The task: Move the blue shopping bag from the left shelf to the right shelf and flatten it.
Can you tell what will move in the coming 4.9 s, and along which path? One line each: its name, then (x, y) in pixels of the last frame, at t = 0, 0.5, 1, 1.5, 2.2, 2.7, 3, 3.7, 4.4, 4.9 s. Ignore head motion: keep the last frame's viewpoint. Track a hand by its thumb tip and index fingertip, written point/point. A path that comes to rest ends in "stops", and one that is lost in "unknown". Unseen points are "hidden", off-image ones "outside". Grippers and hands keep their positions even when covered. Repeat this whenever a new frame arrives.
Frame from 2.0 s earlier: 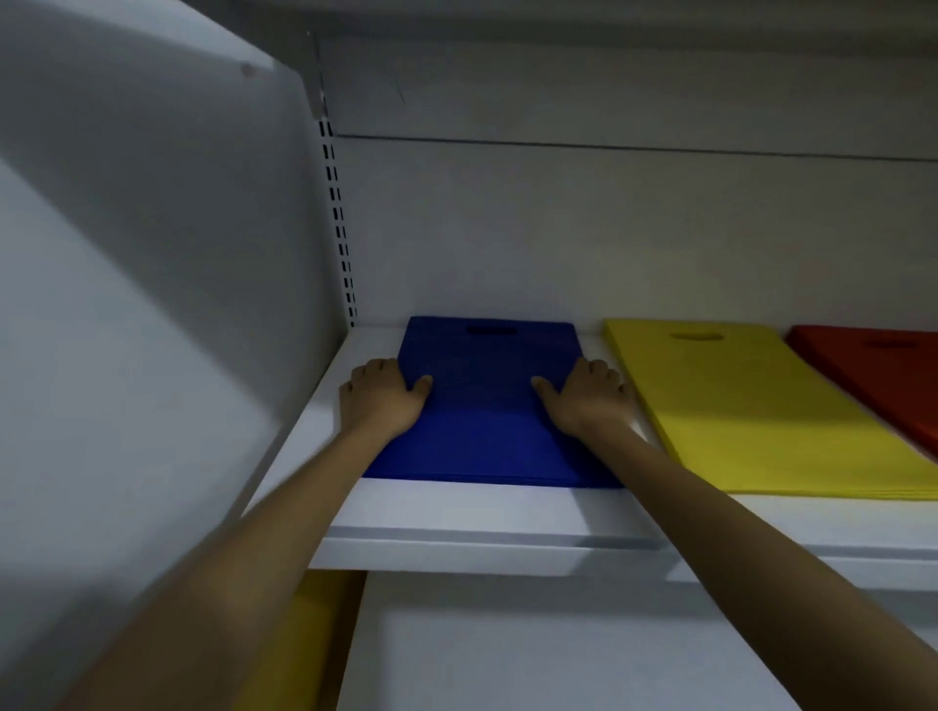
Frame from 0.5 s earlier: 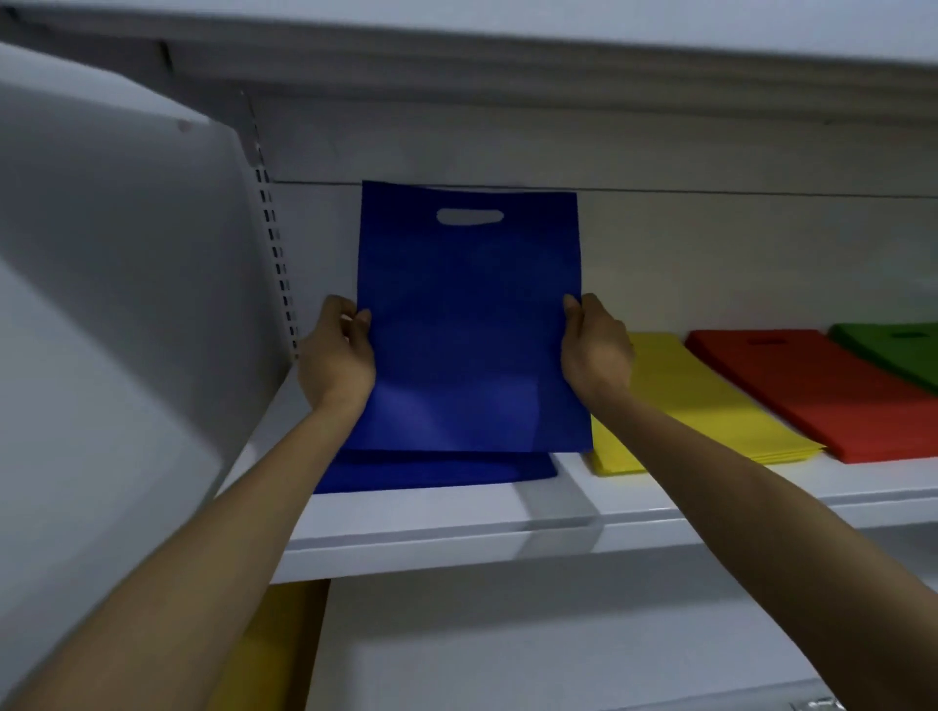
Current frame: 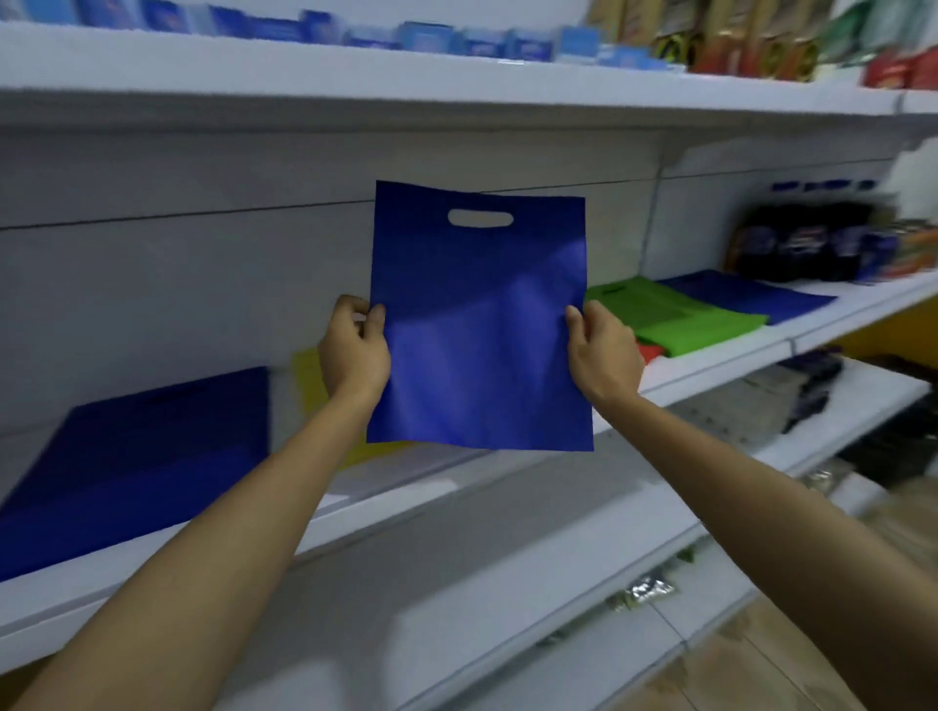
blue shopping bag: (479, 320) (766, 347) (847, 327) (816, 267) (744, 294) (730, 304) (731, 303) (733, 302) (765, 285) (767, 285)
left hand: (371, 304)/(371, 316) (668, 314)/(663, 329) (768, 285)/(762, 297) (747, 244)/(742, 255) (710, 286)/(703, 293) (707, 298)/(697, 300) (707, 299)/(709, 303) (714, 297)/(704, 301) (802, 314)/(772, 303) (809, 306)/(768, 303)
right hand: (575, 306)/(581, 333) (902, 333)/(895, 367) outside (896, 244)/(894, 250) (788, 269)/(786, 273) (772, 283)/(765, 288) (771, 281)/(763, 285) (779, 280)/(775, 286) (824, 302)/(784, 300) (814, 299)/(782, 298)

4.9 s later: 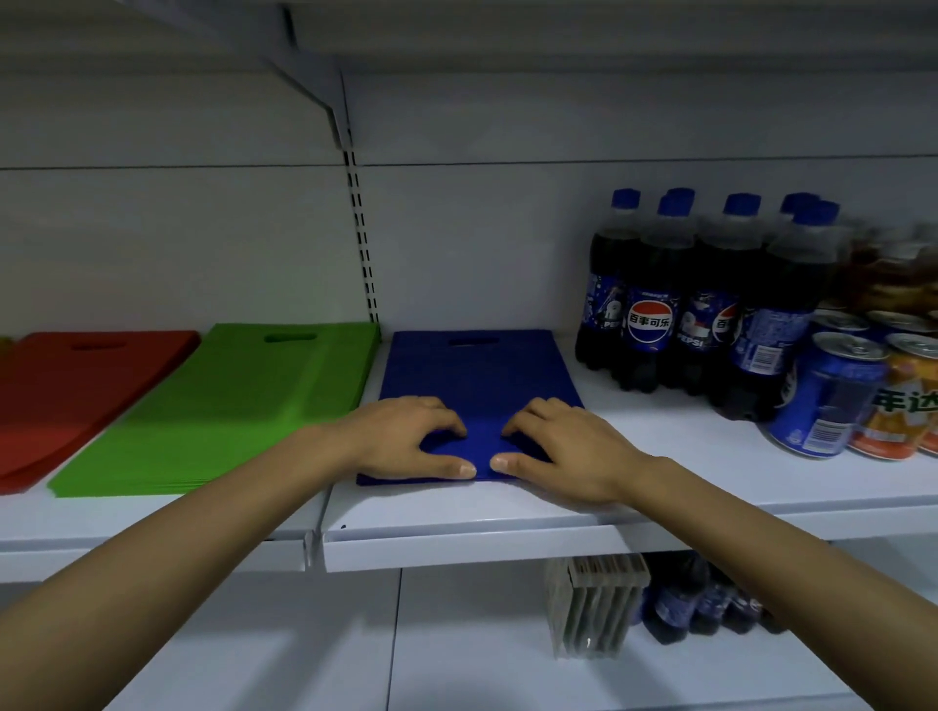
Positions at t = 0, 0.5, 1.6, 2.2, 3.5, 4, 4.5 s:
left hand: (477, 469)/(469, 431) (300, 359)/(274, 303) unknown
right hand: (491, 459)/(499, 429) (400, 355)/(391, 293) outside outside outside outside outside

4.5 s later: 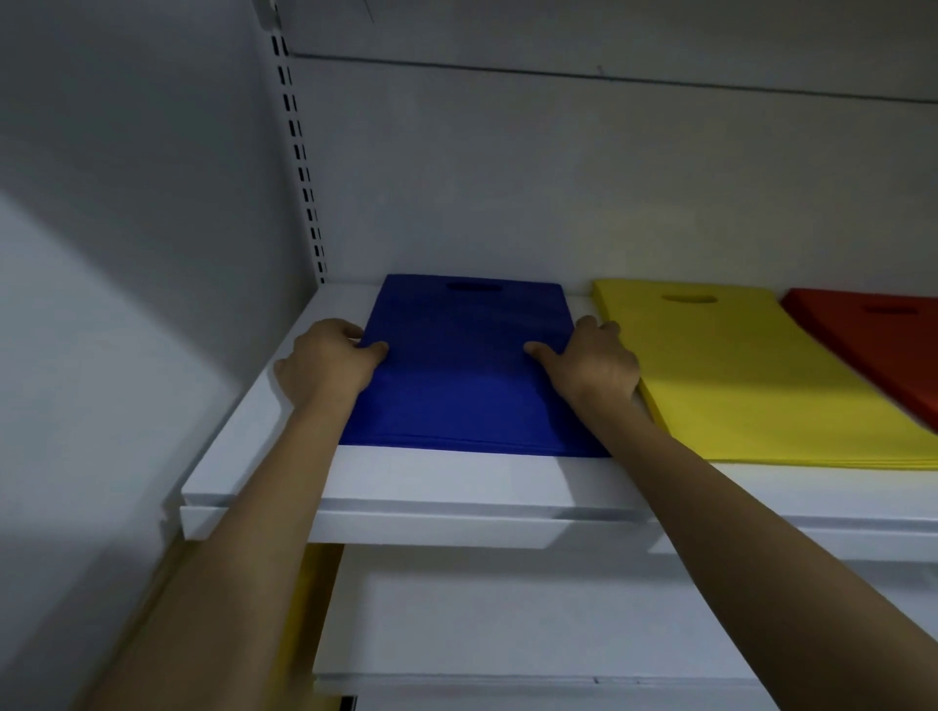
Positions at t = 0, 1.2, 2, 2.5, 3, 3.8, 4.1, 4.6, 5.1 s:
blue shopping bag: (469, 359) (810, 322) outside outside outside outside outside outside outside
left hand: (385, 340)/(355, 327) (631, 269)/(612, 283) outside outside outside outside outside outside outside
right hand: (530, 340)/(581, 339) outside/(918, 374) outside outside outside outside outside outside outside

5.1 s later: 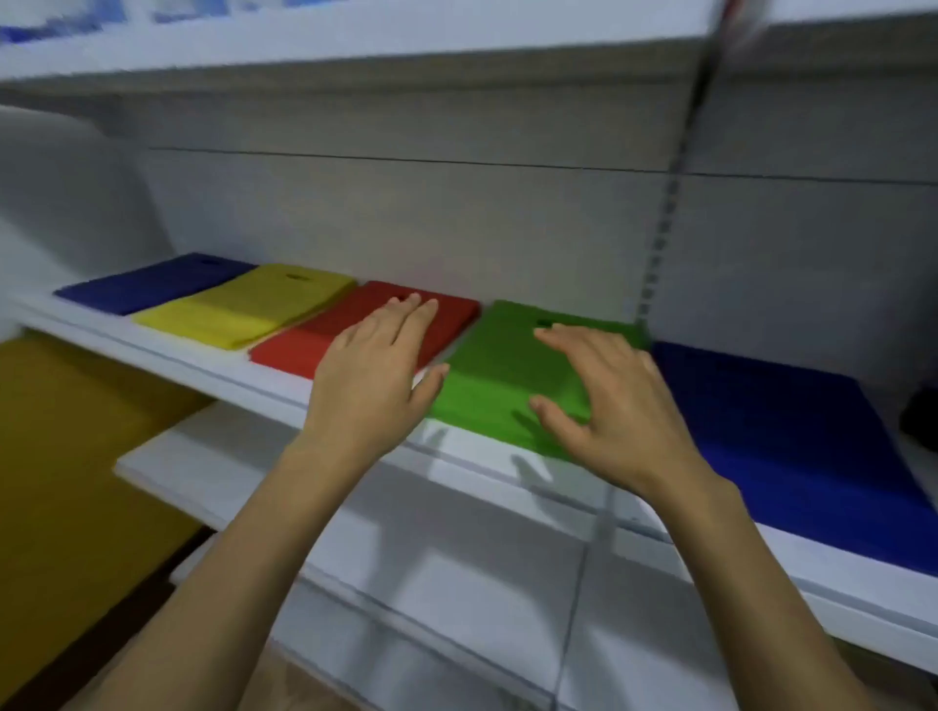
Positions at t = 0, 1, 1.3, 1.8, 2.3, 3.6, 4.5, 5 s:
blue shopping bag: (158, 281) (158, 281) (158, 281) (158, 281) (158, 281) (163, 293) (152, 263) (159, 275)
left hand: (444, 364)/(425, 309) outside outside (31, 301)/(18, 272) (111, 276)/(120, 257) (114, 264)/(120, 254) (94, 244)/(101, 228) (105, 239)/(118, 220)
right hand: (536, 400)/(539, 340) outside outside (78, 299)/(121, 282) (125, 274)/(163, 268) (161, 287)/(182, 281) (173, 231)/(161, 245) (180, 259)/(175, 262)

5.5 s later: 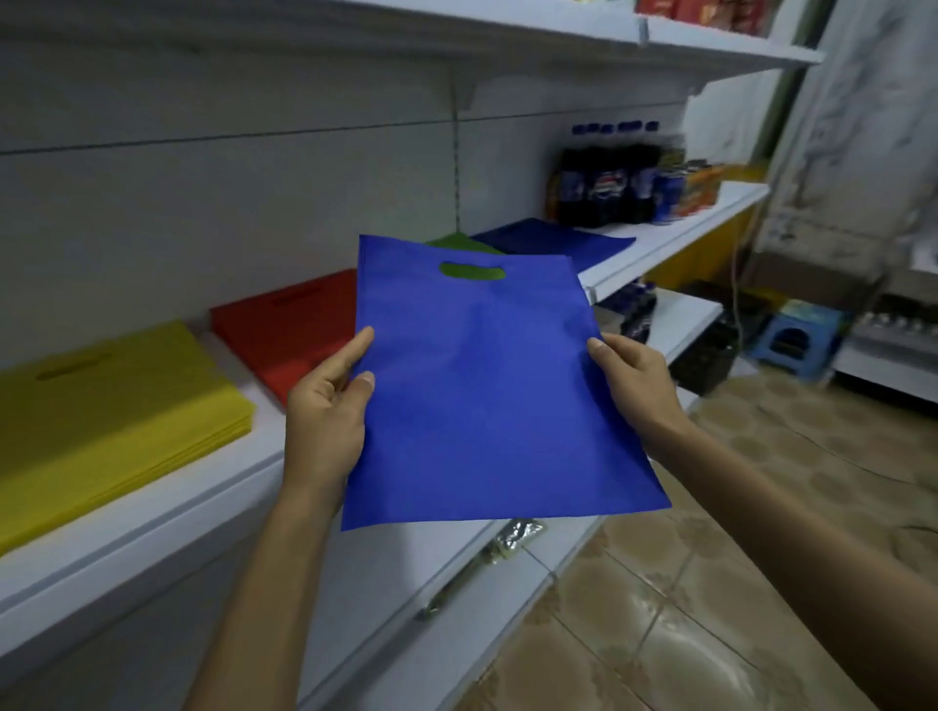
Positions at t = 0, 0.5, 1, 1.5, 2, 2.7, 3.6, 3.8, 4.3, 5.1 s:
blue shopping bag: (484, 384) (580, 314) (590, 253) (577, 224) (563, 244) (556, 248) (553, 237) stops
left hand: (366, 371)/(369, 324) (496, 285)/(498, 269) (531, 236)/(530, 233) (523, 223)/(521, 229) (515, 246)/(523, 240) (520, 250)/(509, 253) (460, 240)/(436, 219) (399, 291)/(347, 251) unknown
right hand: (592, 337)/(572, 340) (661, 286)/(650, 294) (633, 213)/(628, 224) (600, 201)/(606, 208) (574, 230)/(582, 234) (571, 226)/(566, 237) (497, 210)/(477, 190) (444, 243)/(414, 216) (238, 584)/(98, 570) outside

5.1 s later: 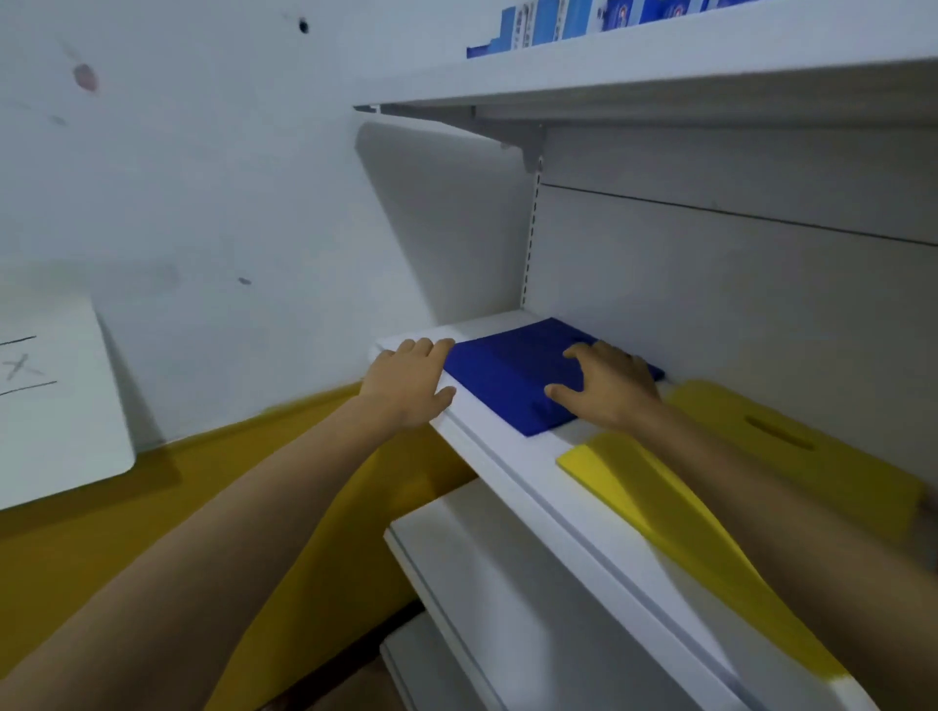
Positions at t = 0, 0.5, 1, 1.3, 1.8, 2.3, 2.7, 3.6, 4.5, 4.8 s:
blue shopping bag: (535, 369) (535, 369) (541, 380) (539, 379) (536, 368) (534, 341) (542, 341) (825, 453) hidden hidden
left hand: (457, 381)/(451, 332) (509, 341)/(511, 314) (518, 343)/(512, 329) (520, 345)/(508, 333) (500, 324)/(504, 325) (486, 304)/(491, 304) (486, 304)/(492, 304) (688, 341)/(696, 349) unknown
right hand: (546, 384)/(567, 348) (558, 369)/(594, 363) (561, 372)/(612, 372) (562, 369)/(612, 367) (570, 372)/(616, 382) (582, 372)/(621, 349) (600, 368)/(611, 374) outside unknown

